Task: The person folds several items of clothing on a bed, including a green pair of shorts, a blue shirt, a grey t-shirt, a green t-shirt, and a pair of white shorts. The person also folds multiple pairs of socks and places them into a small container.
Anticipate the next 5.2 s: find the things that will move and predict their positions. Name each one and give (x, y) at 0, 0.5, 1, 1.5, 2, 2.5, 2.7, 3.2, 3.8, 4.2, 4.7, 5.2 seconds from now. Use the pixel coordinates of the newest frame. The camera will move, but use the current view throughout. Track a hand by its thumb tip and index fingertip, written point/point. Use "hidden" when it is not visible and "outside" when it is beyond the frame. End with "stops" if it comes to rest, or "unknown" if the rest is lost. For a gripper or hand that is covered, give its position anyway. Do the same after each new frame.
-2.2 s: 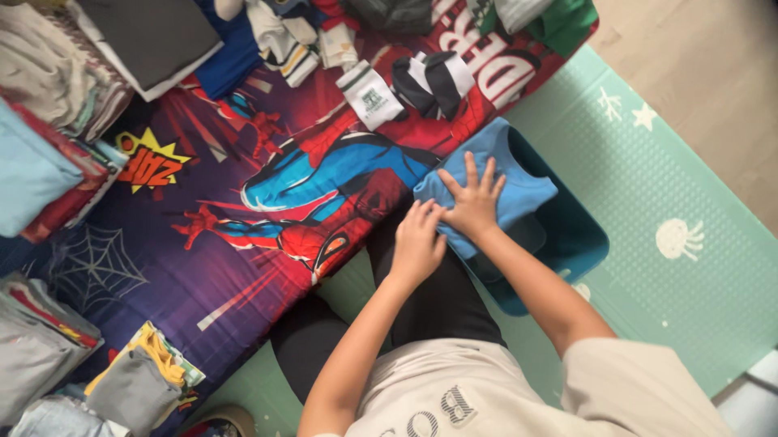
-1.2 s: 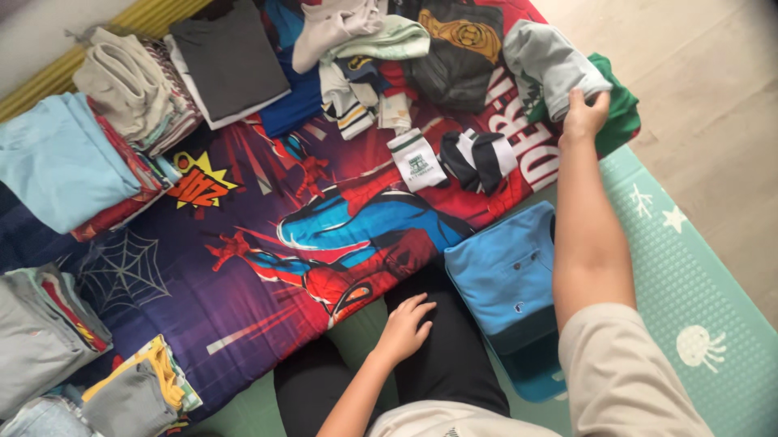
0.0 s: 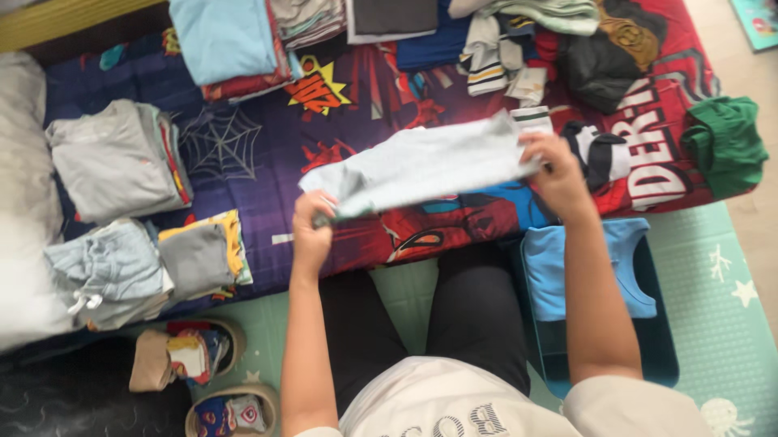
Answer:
grey t-shirt with green dinosaur print: (419, 168) (406, 191) (380, 121) (375, 125) (386, 159) (392, 170) (393, 162) (393, 170) (392, 167) (400, 171) (391, 160) (400, 160)
left hand: (332, 225)/(333, 214) (358, 244)/(351, 228) (261, 126)/(262, 119) (289, 212)/(296, 194) (344, 259)/(355, 229) (326, 238)/(332, 235) (321, 199)/(325, 217) (331, 231)/(323, 230) (352, 238)/(328, 218) (341, 236)/(324, 219) (316, 220)/(317, 212) (339, 141)/(320, 135)
right hand: (536, 172)/(527, 163) (477, 198)/(472, 167) (506, 67)/(503, 52) (504, 160)/(487, 150) (488, 201)/(470, 190) (498, 193)/(497, 199) (481, 166)/(484, 172) (480, 180)/(495, 179) (441, 188)/(458, 162) (368, 210)/(367, 192) (391, 219)/(371, 211) (442, 124)/(441, 92)

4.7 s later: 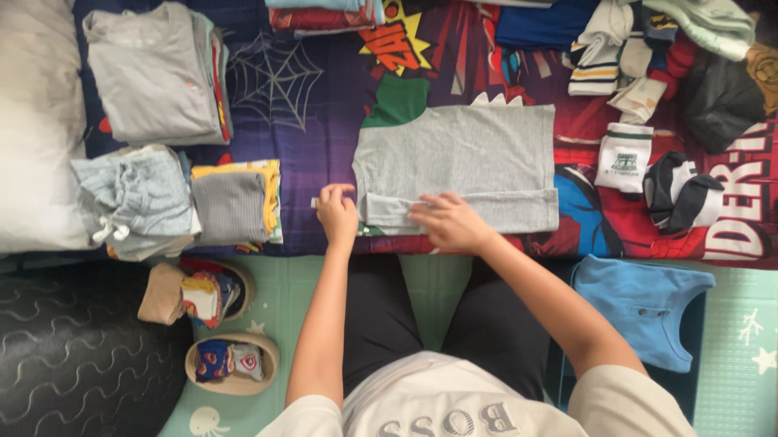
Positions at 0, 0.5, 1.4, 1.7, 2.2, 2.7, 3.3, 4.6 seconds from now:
grey t-shirt with green dinosaur print: (456, 166) (459, 166) (454, 187) (450, 199) (456, 196) (444, 195) (462, 198) (487, 288)
green shorts: outside outside outside outside outside outside outside (560, 286)
left hand: (348, 198)/(351, 190) (391, 115)/(371, 101) (363, 189)/(364, 180) (370, 191)/(362, 187) (372, 161)/(354, 164) (355, 152)/(347, 160) (450, 200)/(439, 166) (564, 333)/(585, 280)
right hand: (434, 224)/(415, 212) (512, 130)/(523, 94) (551, 181)/(543, 174) (473, 183)/(469, 169) (427, 176)/(432, 163) (524, 151)/(536, 149) (642, 198)/(644, 196) (671, 328)/(643, 319)

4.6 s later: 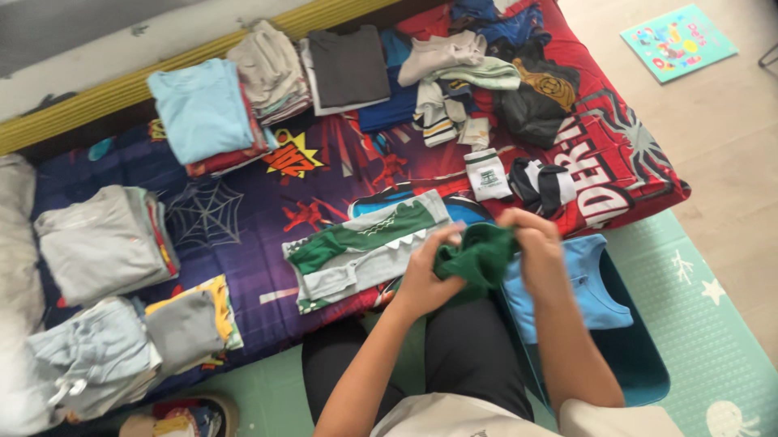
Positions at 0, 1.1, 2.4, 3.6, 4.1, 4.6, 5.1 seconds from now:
green shorts: (478, 259) (373, 311) (329, 232) (374, 226) (380, 216) (376, 214) (367, 205)
left hand: (468, 277)/(458, 228) (309, 293)/(306, 288) (335, 260)/(355, 245) (368, 276)/(369, 271) (368, 246)/(352, 235) (365, 242)/(339, 236) (356, 218)/(342, 215)
right hand: (518, 229)/(499, 232) (434, 276)/(459, 265) (352, 275)/(345, 239) (431, 253)/(415, 242) (408, 215)/(424, 206) (410, 217)/(426, 208) (392, 201)/(386, 190)

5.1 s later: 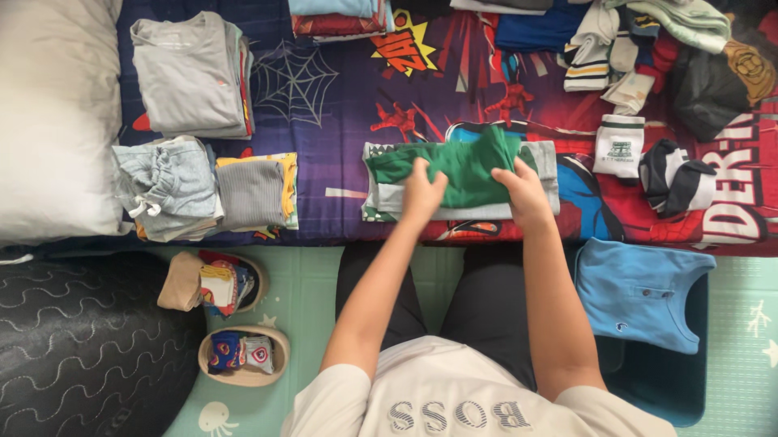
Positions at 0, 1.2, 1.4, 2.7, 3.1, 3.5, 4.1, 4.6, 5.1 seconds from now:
grey t-shirt with green dinosaur print: (391, 185) (466, 169) (413, 179) (404, 200) (409, 208) (427, 221) (449, 239) (444, 246) (289, 173)
green shorts: (468, 168) (412, 181) hidden hidden hidden hidden hidden hidden hidden
left hand: (443, 172)/(428, 163) (399, 177)/(407, 171) (362, 177)/(371, 173) (371, 193)/(378, 186) (393, 201)/(387, 185) (403, 208)/(407, 183) (423, 217)/(426, 199) (416, 240)/(414, 220) (270, 198)/(258, 171)
right hand: (495, 173)/(492, 157) (461, 159)/(468, 143) (392, 185)/(397, 159) (395, 227)/(392, 200) (430, 206)/(451, 184) (471, 208)/(445, 206) (472, 240)/(460, 236) (463, 248)/(457, 236) (316, 175)/(311, 158)

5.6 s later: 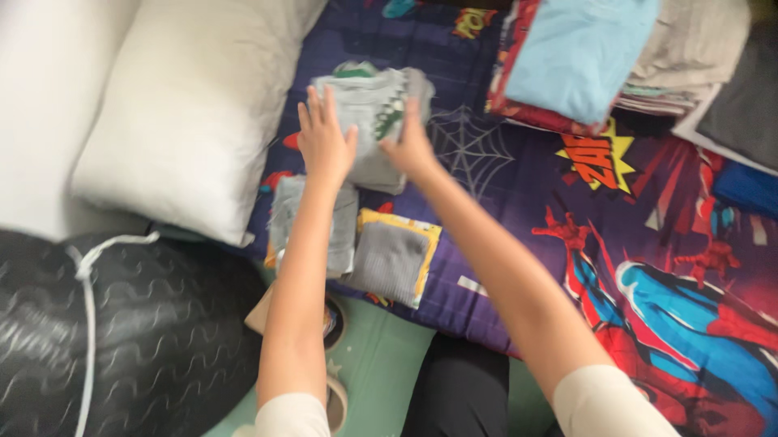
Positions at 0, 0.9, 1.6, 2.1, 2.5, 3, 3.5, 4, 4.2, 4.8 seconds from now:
off-white buttoned shirt: outside outside outside (632, 363) (545, 332) (582, 339) (589, 343) (645, 368) (641, 367) (681, 399)
off-white shorts: outside outside outside (656, 343) (618, 324) outside outside outside outside (772, 335)
left hand: (353, 132)/(324, 89) (559, 332)/(555, 290) (554, 335)/(563, 303) (588, 355)/(593, 310) (485, 305)/(500, 289) (480, 301)/(485, 295) (480, 292)/(477, 286) (508, 298)/(504, 266) (536, 334)/(543, 300) (528, 336)/(534, 302)
right hand: (382, 140)/(412, 97) (695, 296)/(696, 298) outside (548, 381)/(547, 367) (631, 363)/(611, 342) (762, 350)/(750, 330) (619, 310)/(638, 312) (606, 342)/(643, 326) (610, 330)/(628, 319) outside

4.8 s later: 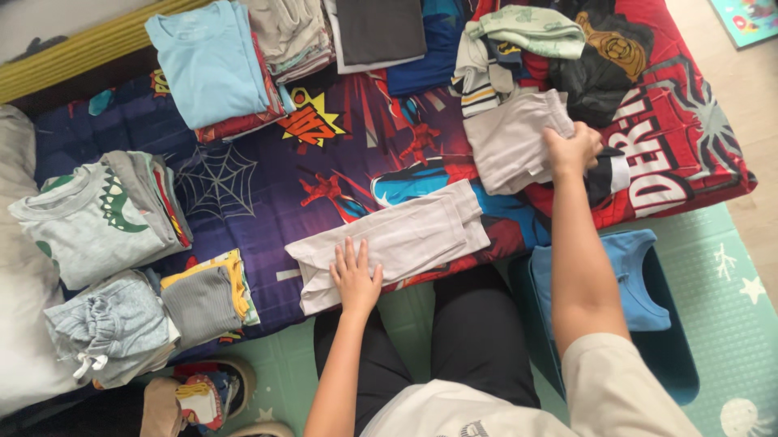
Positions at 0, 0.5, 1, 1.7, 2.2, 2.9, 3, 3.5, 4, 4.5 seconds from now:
off-white buttoned shirt: (391, 245) (391, 245) (391, 245) (391, 245) (391, 245) (397, 225) (403, 223) (316, 243) (319, 253) (309, 252)
off-white shorts: (519, 141) (515, 139) (499, 146) (396, 271) (348, 241) (347, 241) (346, 243) (329, 250) hidden hidden
left hand: (380, 267)/(363, 239) (386, 262)/(373, 243) (397, 247)/(408, 234) (372, 277)/(386, 264) (284, 251)/(317, 236) (365, 257)/(343, 233) (389, 249)/(369, 221) (303, 252)/(332, 240) (325, 263)/(312, 263) (294, 255)/(336, 237)
right hand: (544, 131)/(568, 127) (531, 129)/(541, 112) (518, 137)/(525, 119) (414, 235)/(409, 231) (384, 255)/(381, 241) (447, 205)/(482, 192) (452, 203)/(490, 187) (348, 240)/(353, 219) (371, 244)/(385, 222) (367, 282)/(335, 270)

